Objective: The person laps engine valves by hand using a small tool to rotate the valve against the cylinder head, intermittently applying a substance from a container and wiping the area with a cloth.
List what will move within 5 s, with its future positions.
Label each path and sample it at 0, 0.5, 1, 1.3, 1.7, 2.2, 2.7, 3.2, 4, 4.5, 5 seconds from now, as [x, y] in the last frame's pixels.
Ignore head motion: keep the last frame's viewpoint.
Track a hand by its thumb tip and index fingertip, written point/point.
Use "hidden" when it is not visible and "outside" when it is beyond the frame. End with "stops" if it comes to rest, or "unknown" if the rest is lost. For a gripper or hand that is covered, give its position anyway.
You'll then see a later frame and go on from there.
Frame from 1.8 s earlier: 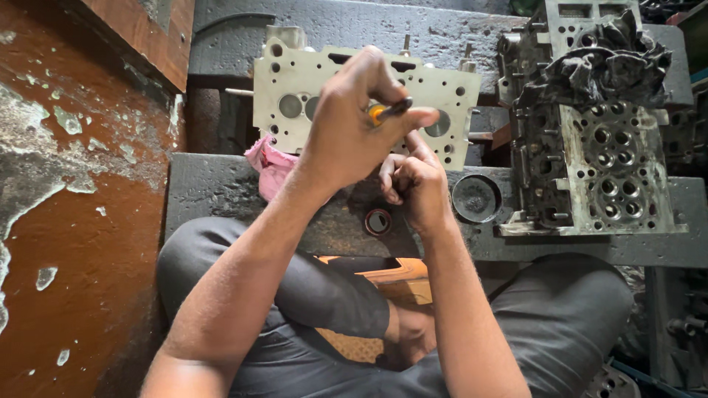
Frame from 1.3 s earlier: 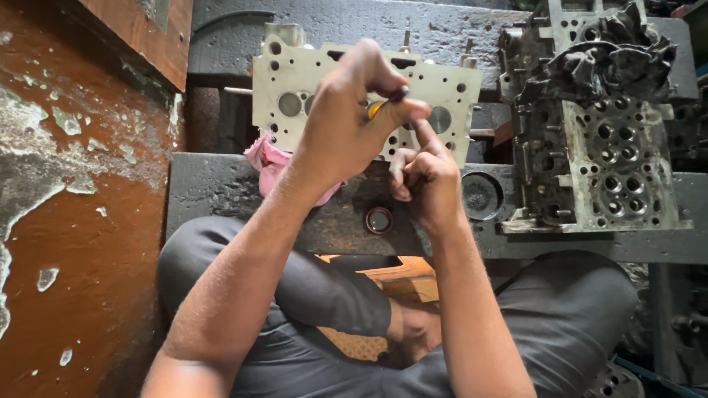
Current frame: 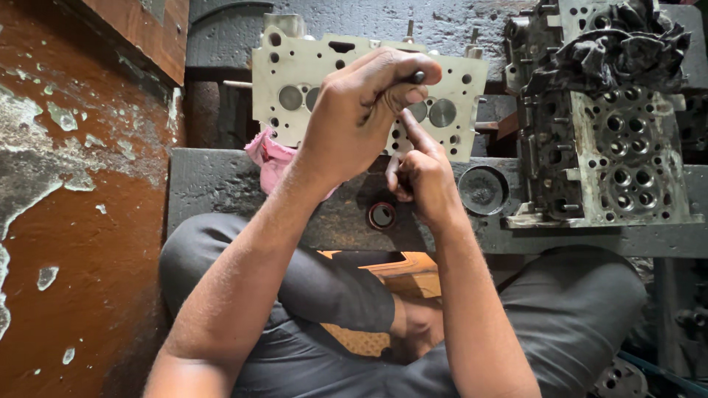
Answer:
valve lapping stick with orange suction cup: [412, 80] [389, 94] [396, 80] [392, 90] [390, 96] [388, 100] [396, 87] hidden hidden [397, 109] [373, 104]
left hand: [416, 86]/[422, 74] [424, 96]/[394, 78] [426, 91]/[395, 73] [422, 91]/[402, 76] [429, 102]/[398, 83] [428, 112]/[426, 82] [433, 86]/[402, 70] [419, 60]/outside [433, 96]/outside [473, 173]/[415, 75] [430, 120]/[389, 31]
right hand: [406, 163]/[399, 109] [407, 160]/[401, 111] [419, 161]/[405, 104] [410, 162]/[401, 111] [475, 126]/[474, 68] [593, 72]/[603, 65] [506, 34]/[501, 50] [450, 12]/outside [478, 9]/outside outside [381, 59]/outside

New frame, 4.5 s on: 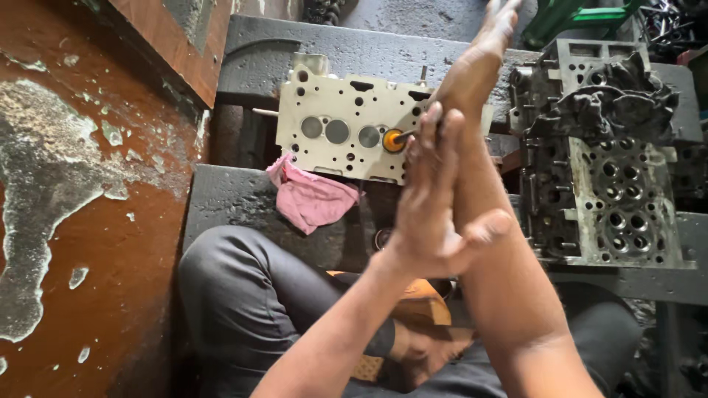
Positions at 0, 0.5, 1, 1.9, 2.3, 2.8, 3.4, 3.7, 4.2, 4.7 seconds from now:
valve lapping stick with orange suction cup: [409, 135] [390, 129] [389, 130] [388, 132] [383, 134] [401, 125] [423, 112] [412, 118] [390, 129] [392, 124]
left hand: [480, 197]/[432, 107] [443, 147]/[409, 67] [394, 59]/outside [383, 26]/outside [378, 44]/[388, 1] [387, 64]/[396, 13] [476, 192]/[433, 114] [413, 100]/[405, 35] [225, 145]/[240, 112] [244, 143]/[271, 115]
right hand: [504, 25]/outside [401, 91]/[414, 32] [436, 96]/[441, 56] [399, 127]/[410, 92] [407, 131]/[410, 90] [436, 105]/[430, 66] [462, 68]/[460, 30] [433, 102]/[458, 66] [415, 83]/[419, 143] [393, 55]/[419, 98]

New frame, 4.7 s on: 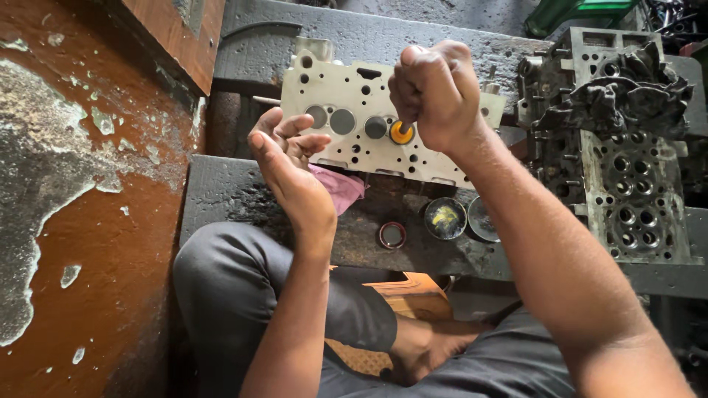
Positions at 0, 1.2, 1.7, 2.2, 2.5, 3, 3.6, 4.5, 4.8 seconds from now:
valve lapping stick with orange suction cup: [406, 124] [431, 138] [420, 130] [414, 129] [428, 126] [423, 132] [419, 132] [428, 124] [416, 130]
left hand: [254, 140]/[280, 111] [435, 35]/outside [242, 14]/outside [270, 26]/[268, 33] [307, 55]/[286, 59] [316, 71]/[292, 62] stops
right hand: [410, 52]/[435, 97] [447, 123]/[446, 88] [452, 125]/[444, 96] [451, 131]/[448, 122] [434, 117]/[446, 115] [408, 131]/[448, 128] [437, 128]/[430, 120] [438, 121]/[452, 110] [426, 133]/[428, 110]

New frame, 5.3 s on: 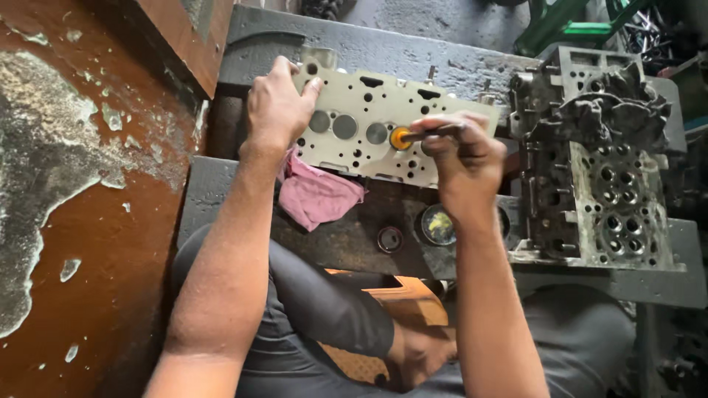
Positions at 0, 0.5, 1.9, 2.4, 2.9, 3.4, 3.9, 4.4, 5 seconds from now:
valve lapping stick with orange suction cup: [426, 134] [419, 131] [399, 126] [431, 131] [420, 120] [422, 136] [444, 122] [443, 132] [424, 130]
left hand: [320, 78]/[294, 65] [320, 78]/[293, 62] [456, 116]/[449, 30] [498, 200]/[455, 106] [497, 203]/[450, 136] [332, 23]/[324, 16] [443, 136]/[451, 117] [428, 139]/[472, 109] [435, 132]/[436, 123]
right hand: [423, 133]/[432, 128] [472, 50]/[467, 115] [464, 94]/[460, 56] [515, 26]/outside [549, 19]/outside [497, 97]/[472, 136] [581, 174]/[533, 150] [432, 254]/[435, 224] [435, 249]/[434, 224]

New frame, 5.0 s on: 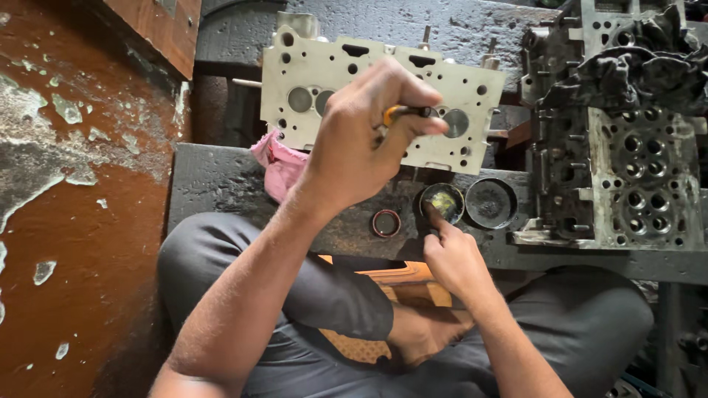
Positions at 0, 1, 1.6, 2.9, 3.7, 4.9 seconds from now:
valve lapping stick with orange suction cup: [407, 113] [403, 106] [417, 93] [400, 102] [404, 105] [428, 91]
left hand: [421, 115]/[421, 104] [416, 107]/[414, 95] [420, 97]/[430, 88] [431, 110]/[410, 93] [429, 107]/[414, 91] [431, 98]/[442, 85]
right hand: [433, 235]/[433, 208] [419, 172]/[404, 113] [422, 170]/[408, 108] [417, 166]/[401, 117] [413, 169]/[399, 114] [409, 176]/[412, 116]

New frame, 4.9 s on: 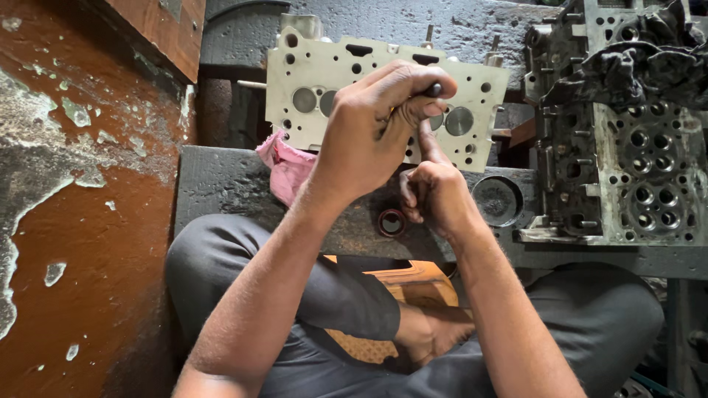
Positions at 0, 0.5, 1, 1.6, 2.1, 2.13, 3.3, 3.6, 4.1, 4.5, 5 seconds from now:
valve lapping stick with orange suction cup: [431, 91] [407, 106] [433, 83] [409, 111] [416, 114] [416, 114] [388, 117] [398, 129] [407, 115] [413, 104] [422, 91]
left hand: [435, 98]/[446, 84] [434, 107]/[415, 90] [436, 91]/[444, 79] [460, 128]/[409, 94] [383, 111]/[347, 54] [402, 125]/[365, 57] [450, 50]/outside outside [439, 75]/outside [432, 54]/outside [485, 183]/[438, 73]
right hand: [416, 176]/[419, 116] [423, 175]/[416, 111] [425, 171]/[422, 115] [612, 74]/[629, 64] [548, 41]/[589, 45] [545, 32]/[561, 36] [500, 37]/outside [441, 122]/[436, 45] [458, 70]/[464, 15] [454, 64]/[471, 20] outside

